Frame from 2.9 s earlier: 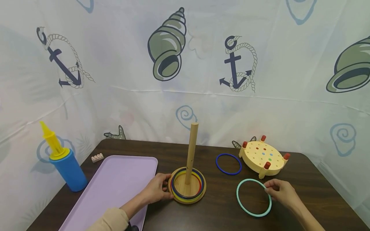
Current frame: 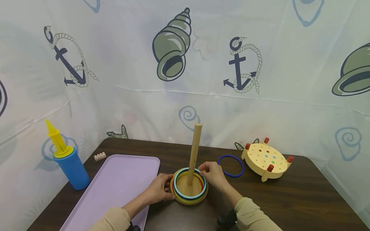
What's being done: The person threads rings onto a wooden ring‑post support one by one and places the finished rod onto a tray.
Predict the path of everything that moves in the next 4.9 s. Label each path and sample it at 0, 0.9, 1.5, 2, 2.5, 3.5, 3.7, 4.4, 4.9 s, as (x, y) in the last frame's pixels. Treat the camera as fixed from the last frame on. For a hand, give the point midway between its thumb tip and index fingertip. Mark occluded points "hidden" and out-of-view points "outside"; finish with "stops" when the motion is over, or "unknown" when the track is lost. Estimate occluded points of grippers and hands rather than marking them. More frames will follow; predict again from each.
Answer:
blue ring: (231, 166) (231, 166) (231, 166) (230, 165) (227, 168) (227, 176) (227, 173) (221, 144) (207, 138)
right hand: (195, 172) (220, 168) (238, 171) (236, 171) (234, 172) (235, 173) (234, 170) (229, 142) (215, 135)

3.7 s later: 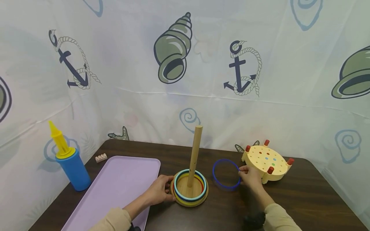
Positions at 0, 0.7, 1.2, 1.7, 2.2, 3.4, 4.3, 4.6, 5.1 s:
blue ring: (227, 175) (222, 145) (207, 139) (200, 143) (193, 168) (190, 182) stops
left hand: (170, 188) (171, 188) (171, 188) (171, 188) (170, 188) (171, 188) (171, 188) (171, 188) (159, 183)
right hand: (235, 171) (229, 144) (216, 136) (208, 140) (201, 161) (197, 171) (197, 172) (200, 168) (188, 164)

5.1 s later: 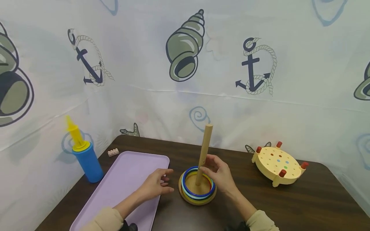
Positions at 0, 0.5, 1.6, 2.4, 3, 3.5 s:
mint green ring: (198, 184) (198, 184) (215, 187) (222, 183) (217, 179) hidden
blue ring: (198, 182) (198, 182) (215, 184) (222, 181) (218, 177) hidden
wooden ring post with round base: (200, 174) (200, 175) (218, 176) (225, 172) (221, 168) hidden
lavender plastic tray: (128, 191) (128, 191) (128, 192) (182, 187) (203, 184) (204, 184)
left hand: (168, 180) (127, 176) (95, 191) (151, 183) (171, 179) unknown
right hand: (197, 163) (196, 163) (214, 163) (222, 159) (217, 155) unknown

